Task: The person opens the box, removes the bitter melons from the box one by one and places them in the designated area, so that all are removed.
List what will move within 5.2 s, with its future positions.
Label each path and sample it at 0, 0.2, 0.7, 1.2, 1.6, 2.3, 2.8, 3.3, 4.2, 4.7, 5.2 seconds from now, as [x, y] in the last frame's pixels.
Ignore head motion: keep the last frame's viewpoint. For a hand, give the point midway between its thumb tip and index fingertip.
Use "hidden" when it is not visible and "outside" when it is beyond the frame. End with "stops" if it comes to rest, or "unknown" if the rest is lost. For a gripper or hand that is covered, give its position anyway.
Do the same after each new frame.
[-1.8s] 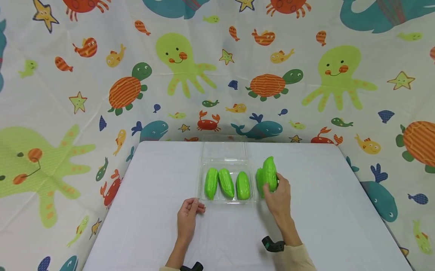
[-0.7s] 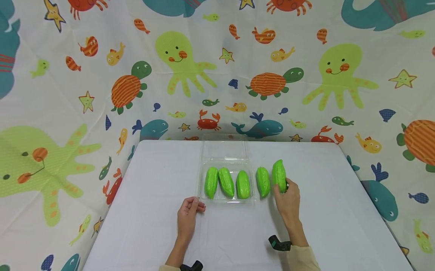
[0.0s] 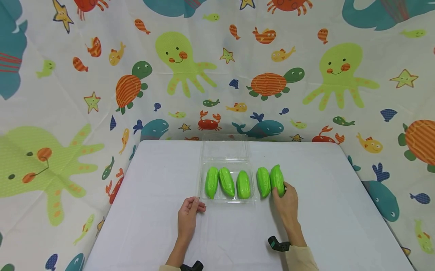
right hand: [277, 186] [277, 186] [278, 186] [279, 186] [280, 186] [282, 182] [280, 179] [274, 178] [263, 178] [255, 180] [246, 182]

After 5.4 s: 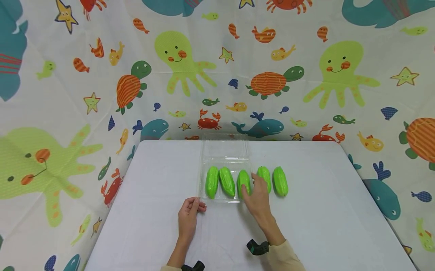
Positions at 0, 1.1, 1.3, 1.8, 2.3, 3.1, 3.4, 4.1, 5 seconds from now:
right hand: [244, 181] [238, 185] [238, 186] [236, 187] [236, 187] [236, 187] [235, 186] [237, 183] [243, 181]

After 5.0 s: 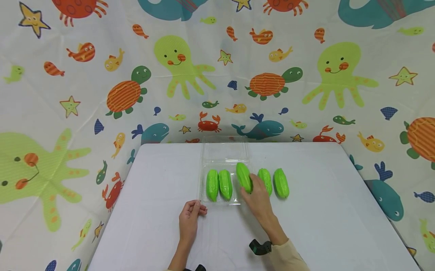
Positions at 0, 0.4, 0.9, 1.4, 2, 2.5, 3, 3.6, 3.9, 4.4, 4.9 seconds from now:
green bitter melon: [244, 178] [249, 177] [255, 176] [260, 175] [267, 175] [275, 175] [281, 176] [288, 177] [291, 177] [296, 178] [298, 180]
right hand: [242, 182] [247, 182] [253, 182] [258, 180] [266, 179] [274, 180] [281, 181] [287, 182] [291, 182] [296, 183] [298, 185]

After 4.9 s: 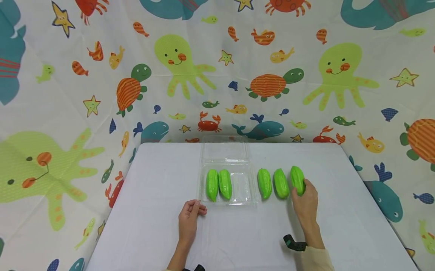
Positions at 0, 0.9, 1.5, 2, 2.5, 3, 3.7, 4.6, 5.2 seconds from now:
right hand: [298, 185] [298, 187] [297, 187] [298, 187] [300, 183] [299, 183] [297, 182] [290, 181] [283, 180]

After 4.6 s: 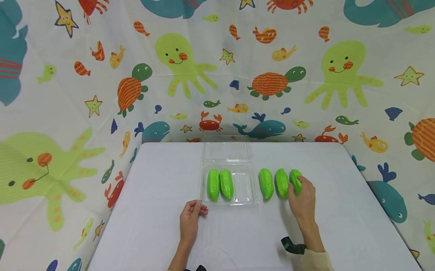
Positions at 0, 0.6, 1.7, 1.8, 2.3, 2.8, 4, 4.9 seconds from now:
right hand: [292, 182] [285, 180] [266, 181] [264, 181] [257, 183] [252, 185] [240, 185] [230, 184]

